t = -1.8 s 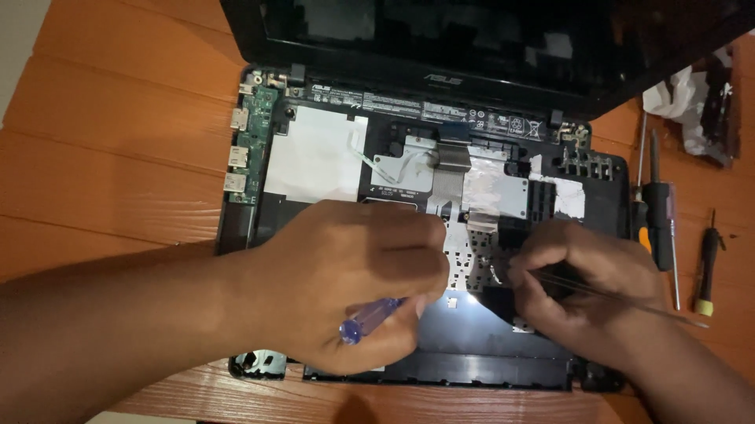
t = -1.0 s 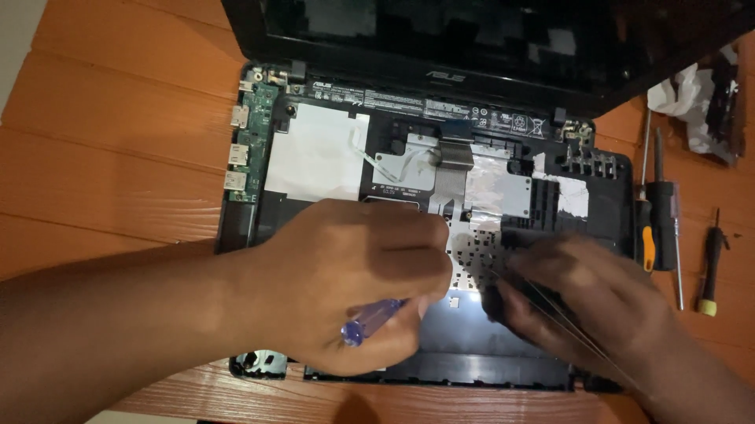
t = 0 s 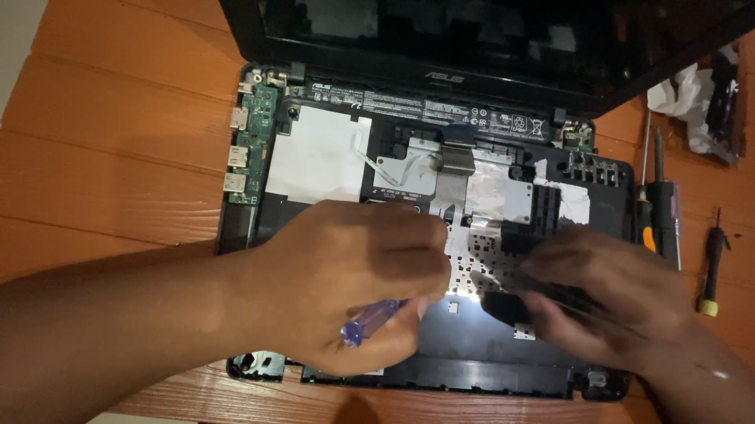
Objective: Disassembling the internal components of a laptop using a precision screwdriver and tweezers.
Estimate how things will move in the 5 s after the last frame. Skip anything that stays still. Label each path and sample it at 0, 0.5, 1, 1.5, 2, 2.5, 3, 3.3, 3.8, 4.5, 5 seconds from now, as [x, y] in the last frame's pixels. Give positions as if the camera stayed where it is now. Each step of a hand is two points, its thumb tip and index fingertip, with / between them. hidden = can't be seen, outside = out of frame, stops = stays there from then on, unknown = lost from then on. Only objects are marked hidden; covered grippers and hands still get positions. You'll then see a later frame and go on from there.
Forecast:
metal tweezers: [608, 324] [714, 235] [714, 235] [647, 284] [575, 335] [556, 356] [554, 357] [581, 346] [581, 346] [573, 348] [600, 337]
right hand: [521, 300]/[533, 278] [689, 200]/[649, 227] [679, 197]/[642, 219] [560, 279]/[562, 245] [514, 310]/[514, 283] [504, 313]/[510, 288] [501, 304]/[512, 287] [512, 299]/[522, 283] [526, 297]/[532, 277] [532, 307]/[520, 282] [541, 303]/[541, 276]

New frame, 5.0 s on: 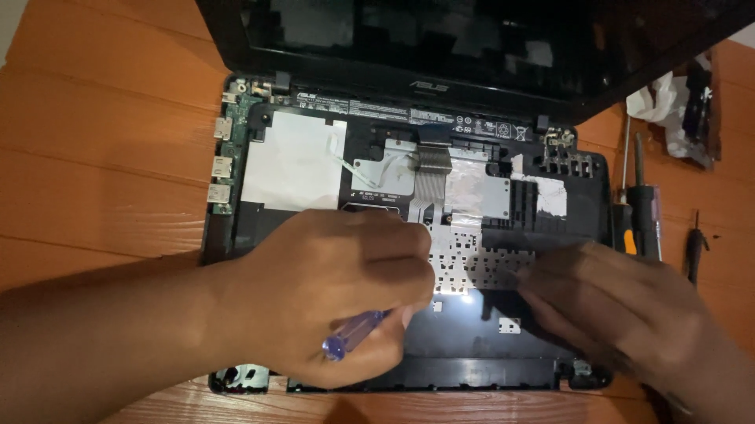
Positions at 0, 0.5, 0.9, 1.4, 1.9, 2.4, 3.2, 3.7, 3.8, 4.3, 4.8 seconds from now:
metal tweezers: [584, 336] [574, 349] [574, 344] [623, 320] [603, 344] [642, 314] [613, 338] [650, 303] [657, 290] [637, 318] [626, 332]
left hand: [396, 308]/[396, 314] [403, 304]/[407, 307] [404, 307]/[414, 307] [406, 307]/[417, 310] [405, 307]/[417, 310] [406, 302]/[419, 308] [406, 304]/[416, 312] [408, 301]/[413, 315] [409, 293]/[411, 318] stops
right hand: [527, 305]/[524, 277] [527, 313]/[516, 288] [520, 312]/[513, 286] [541, 299]/[543, 283] [533, 305]/[529, 280] [556, 292]/[548, 281] [539, 301]/[539, 287] [564, 290]/[562, 287] [569, 282]/[561, 282] [553, 295]/[564, 274] [549, 290]/[559, 282]

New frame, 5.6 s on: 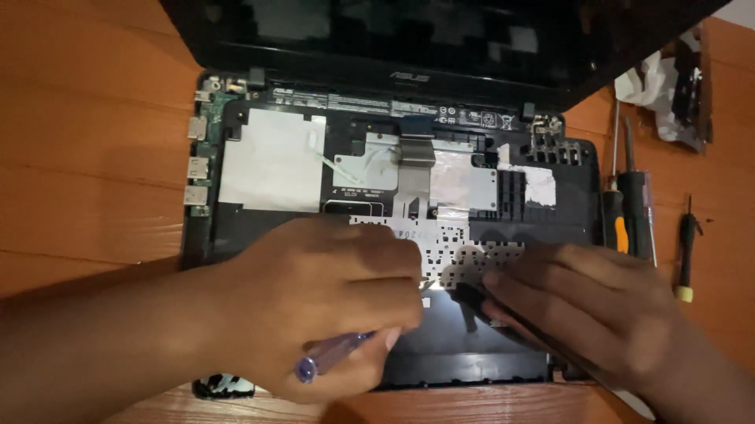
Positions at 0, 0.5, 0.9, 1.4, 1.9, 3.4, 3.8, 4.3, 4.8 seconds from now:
purple-handled screwdriver: [337, 350] [340, 357] [343, 357] [344, 357] [345, 349] [360, 269] [322, 302] [327, 315] [330, 316]
metal tweezers: [554, 350] [538, 350] [532, 352] [533, 349] [528, 345] [560, 340] [495, 348] [492, 356] [537, 323]
left hand: [374, 323]/[386, 335] [384, 325]/[385, 333] [388, 326]/[383, 331] [388, 322]/[380, 330] [388, 313]/[376, 319] [386, 289]/[393, 288] [344, 309]/[355, 303] [351, 321]/[360, 312] [353, 319]/[370, 310]
right hand: [489, 309]/[484, 278] [477, 307]/[474, 284] [469, 304]/[471, 290] [475, 305]/[476, 285] [474, 299]/[475, 278] [477, 312]/[467, 297] [451, 330]/[441, 298] [452, 334]/[438, 301] [455, 295]/[445, 288]

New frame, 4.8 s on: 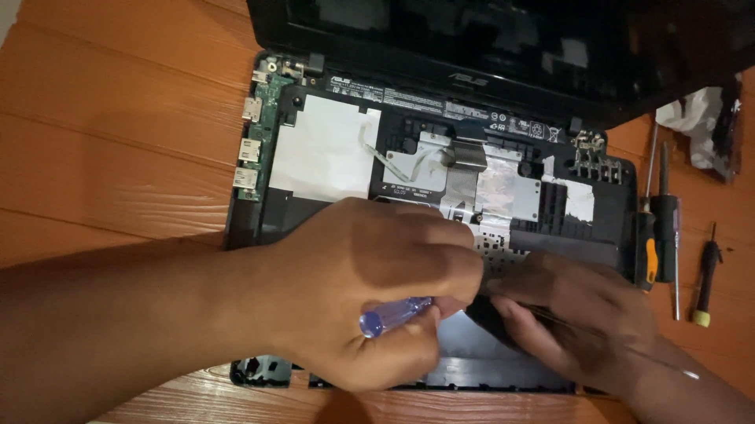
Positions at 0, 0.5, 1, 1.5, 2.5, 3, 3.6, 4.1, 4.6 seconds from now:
purple-handled screwdriver: [401, 313] [401, 319] [402, 309] [402, 309] [398, 280] [395, 289] [386, 285] stops
metal tweezers: [590, 334] [587, 333] [596, 318] [598, 307] [589, 301] [573, 319] [563, 324] [559, 336] [535, 356]
left hand: [422, 319]/[448, 312] [426, 324]/[439, 316] [427, 313]/[444, 306] [421, 310]/[443, 305] [418, 290]/[429, 298] [418, 298]/[427, 305] [416, 283]/[424, 302] stops
right hand: [502, 300]/[491, 292] [498, 301]/[487, 289] [505, 294]/[496, 288] [507, 285]/[502, 280] [502, 294]/[497, 281] [493, 300]/[481, 292] [483, 300]/[481, 285] [476, 315]/[470, 280] [463, 321]/[468, 294]

